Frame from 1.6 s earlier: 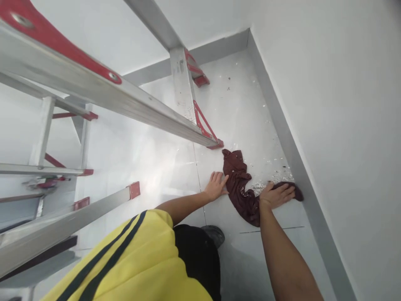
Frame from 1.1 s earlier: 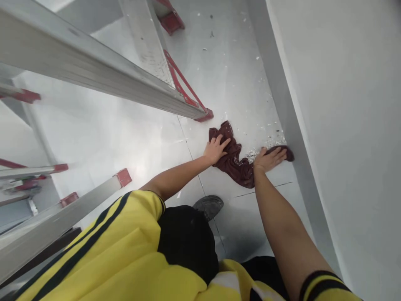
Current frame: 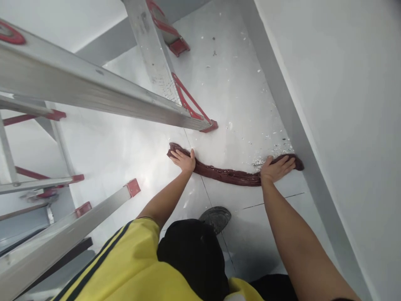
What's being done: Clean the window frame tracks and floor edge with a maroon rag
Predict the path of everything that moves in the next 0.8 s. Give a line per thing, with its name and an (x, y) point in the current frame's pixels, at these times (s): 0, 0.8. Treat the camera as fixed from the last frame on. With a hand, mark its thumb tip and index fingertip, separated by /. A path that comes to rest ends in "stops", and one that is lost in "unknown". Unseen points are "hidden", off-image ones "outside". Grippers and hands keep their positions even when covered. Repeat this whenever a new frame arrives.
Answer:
maroon rag: (232, 176) (237, 150)
left hand: (190, 150)/(175, 148) (237, 100)/(221, 96)
right hand: (270, 156)/(287, 156) (265, 123)/(280, 126)

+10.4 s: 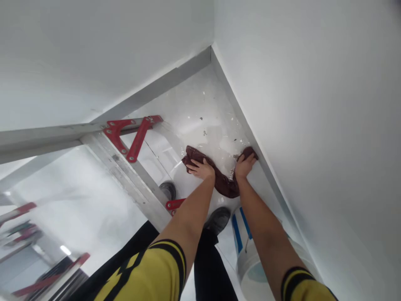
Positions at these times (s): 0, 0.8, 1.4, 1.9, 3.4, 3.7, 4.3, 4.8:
maroon rag: (222, 183) (204, 166) (206, 160) (209, 142) (211, 131) (212, 136) (213, 131) (212, 132)
left hand: (203, 160)/(192, 160) (157, 151)/(149, 154) (190, 116)/(177, 114) (202, 88)/(189, 81) (223, 113)/(226, 96) (224, 122)/(233, 112) (216, 109)/(223, 93) (211, 124)/(218, 112)
right hand: (244, 153)/(252, 150) (234, 138)/(243, 133) (233, 137)/(243, 133) (233, 137)/(243, 133) (229, 127)/(243, 129) (224, 125)/(234, 116) (221, 115)/(228, 103) (225, 133)/(226, 122)

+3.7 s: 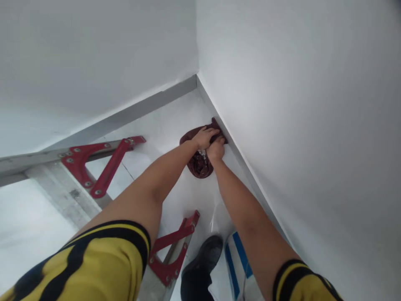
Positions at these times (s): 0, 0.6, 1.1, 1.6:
left hand: (211, 142)/(219, 132) (203, 130)/(209, 115) (198, 145)/(205, 132) (196, 163)/(212, 141)
right hand: (211, 144)/(220, 136) (207, 135)/(214, 123) (213, 153)/(214, 142) (197, 164)/(212, 148)

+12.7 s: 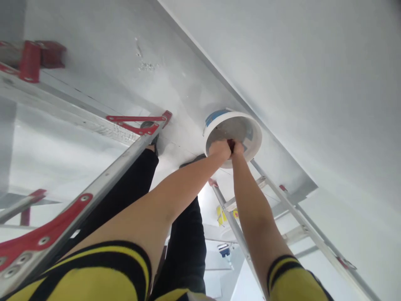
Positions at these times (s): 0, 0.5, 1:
maroon rag: (231, 146) (239, 165) (214, 170)
left hand: (229, 145)/(225, 143) (258, 180)/(248, 164) (234, 163)/(236, 152)
right hand: (236, 135)/(233, 137) (223, 160)/(221, 156) (253, 148)/(234, 151)

